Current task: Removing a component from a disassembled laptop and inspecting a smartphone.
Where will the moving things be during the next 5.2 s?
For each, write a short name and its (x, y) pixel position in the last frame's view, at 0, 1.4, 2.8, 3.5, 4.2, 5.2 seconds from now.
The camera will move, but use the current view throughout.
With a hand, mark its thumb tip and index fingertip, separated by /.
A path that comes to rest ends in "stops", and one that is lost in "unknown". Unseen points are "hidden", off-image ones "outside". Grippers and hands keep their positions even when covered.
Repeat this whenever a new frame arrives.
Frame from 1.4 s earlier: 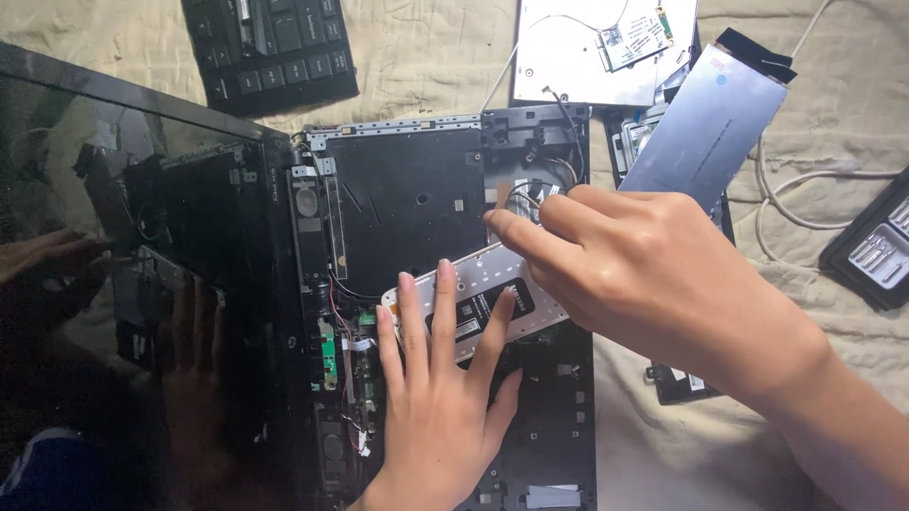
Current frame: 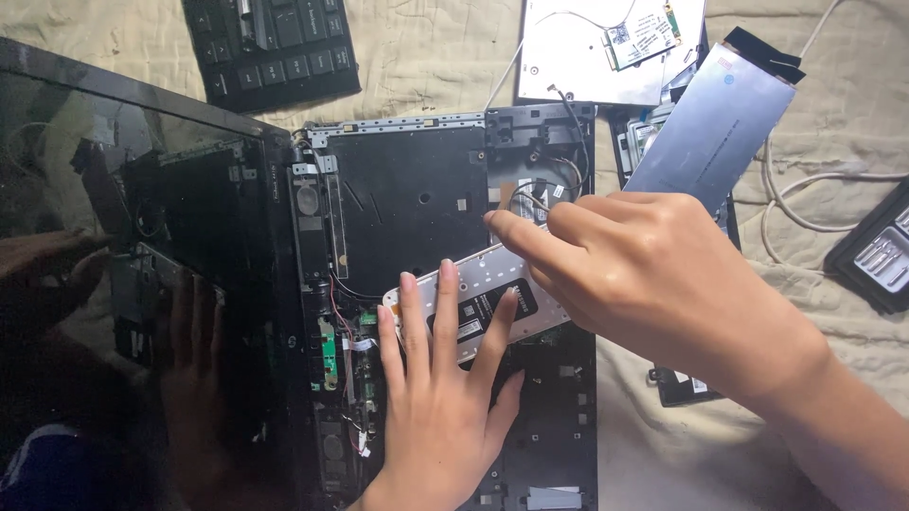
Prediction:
left hand: (523, 379)/(513, 295) (522, 379)/(514, 296) (522, 379)/(513, 297) (523, 376)/(514, 293) (529, 389)/(545, 325) (447, 383)/(469, 314)
right hand: (546, 256)/(506, 211) (547, 256)/(507, 214) (545, 258)/(509, 215) (533, 234)/(504, 203) (553, 244)/(501, 195) (579, 221)/(559, 204)

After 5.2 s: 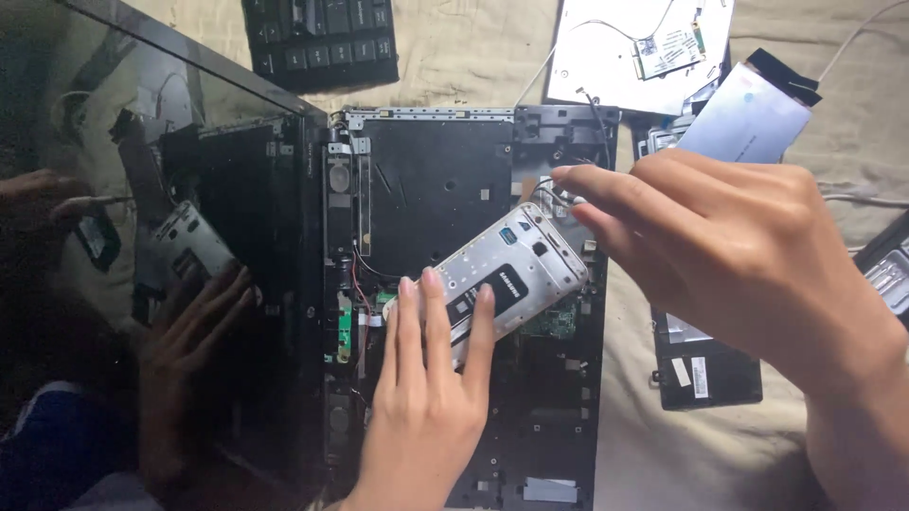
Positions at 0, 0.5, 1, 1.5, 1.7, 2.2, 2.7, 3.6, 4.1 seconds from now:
pink Samsung smartphone: (487, 288) (506, 321) (450, 296) (456, 295) (457, 295) (459, 294) (458, 294) (468, 309) (508, 342)
small silver precision screwdriver: (574, 199) (570, 172) (529, 167) (521, 177) (520, 179) (521, 183) (522, 187) (511, 176) (546, 196)
left hand: (453, 359)/(481, 290) (452, 379)/(458, 339) (473, 394)/(424, 316) (475, 394)/(429, 306) (473, 393)/(429, 306) (472, 393)/(430, 305) (472, 393)/(430, 306) (477, 401)/(436, 334) (479, 409)/(455, 358)
right hand: (595, 199)/(577, 180) (578, 185)/(552, 149) (566, 207)/(522, 173) (562, 219)/(519, 179) (561, 219)/(518, 180) (564, 223)/(520, 184) (562, 228)/(522, 188) (554, 218)/(535, 179) (564, 225)/(562, 207)

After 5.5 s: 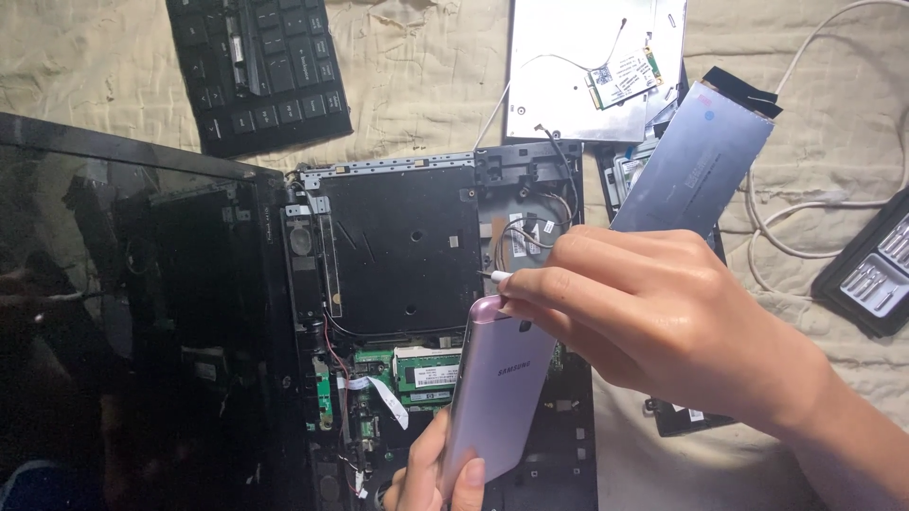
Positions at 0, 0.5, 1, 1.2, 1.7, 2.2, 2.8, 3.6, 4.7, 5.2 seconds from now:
pink Samsung smartphone: (497, 390) (498, 389) (498, 389) (499, 390) (499, 389) (497, 386) (460, 352) stops
small silver precision screwdriver: (503, 277) (503, 276) (502, 276) (502, 277) (504, 276) (509, 275) (534, 249) hidden hidden hidden
left hand: (468, 464)/(445, 412) (468, 461)/(446, 411) (466, 462)/(444, 410) (469, 464)/(445, 411) (467, 462)/(446, 411) (464, 458)/(448, 405) (474, 440)/(426, 361) stops
right hand: (521, 303)/(514, 286) (518, 303)/(514, 286) (521, 306)/(513, 287) (523, 302)/(513, 288) (517, 306)/(518, 286) (530, 304)/(521, 289) (557, 256)/(559, 250) (550, 276)/(570, 277) (545, 281)/(556, 277) (544, 284)/(554, 277)

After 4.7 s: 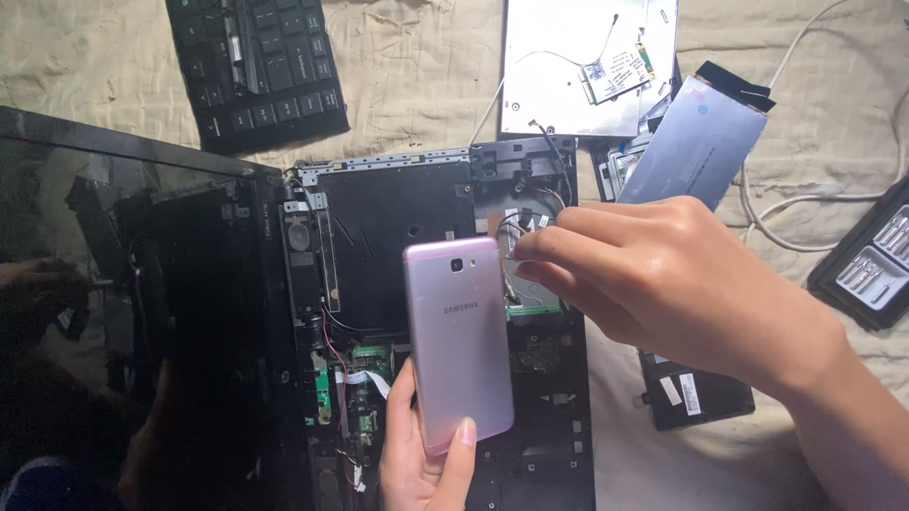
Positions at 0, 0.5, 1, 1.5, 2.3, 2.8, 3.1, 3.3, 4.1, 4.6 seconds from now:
pink Samsung smartphone: (459, 345) (460, 345) (458, 344) (458, 344) (457, 345) (461, 345) (466, 362) (466, 360) (464, 354) (463, 351)
left hand: (464, 439)/(419, 359) (464, 439)/(422, 357) (464, 437)/(423, 358) (463, 439)/(421, 358) (460, 438)/(421, 353) (455, 429)/(427, 351) (483, 460)/(434, 361) (484, 462)/(433, 362) (461, 461)/(429, 362) (463, 448)/(425, 359)
right hand: (536, 270)/(546, 265) (535, 273)/(545, 265) (535, 271)/(543, 263) (537, 270)/(541, 261) (532, 274)/(534, 261) (536, 284)/(520, 271) (558, 275)/(519, 248) (551, 279)/(524, 254) (541, 264)/(526, 238) (539, 265)/(526, 240)

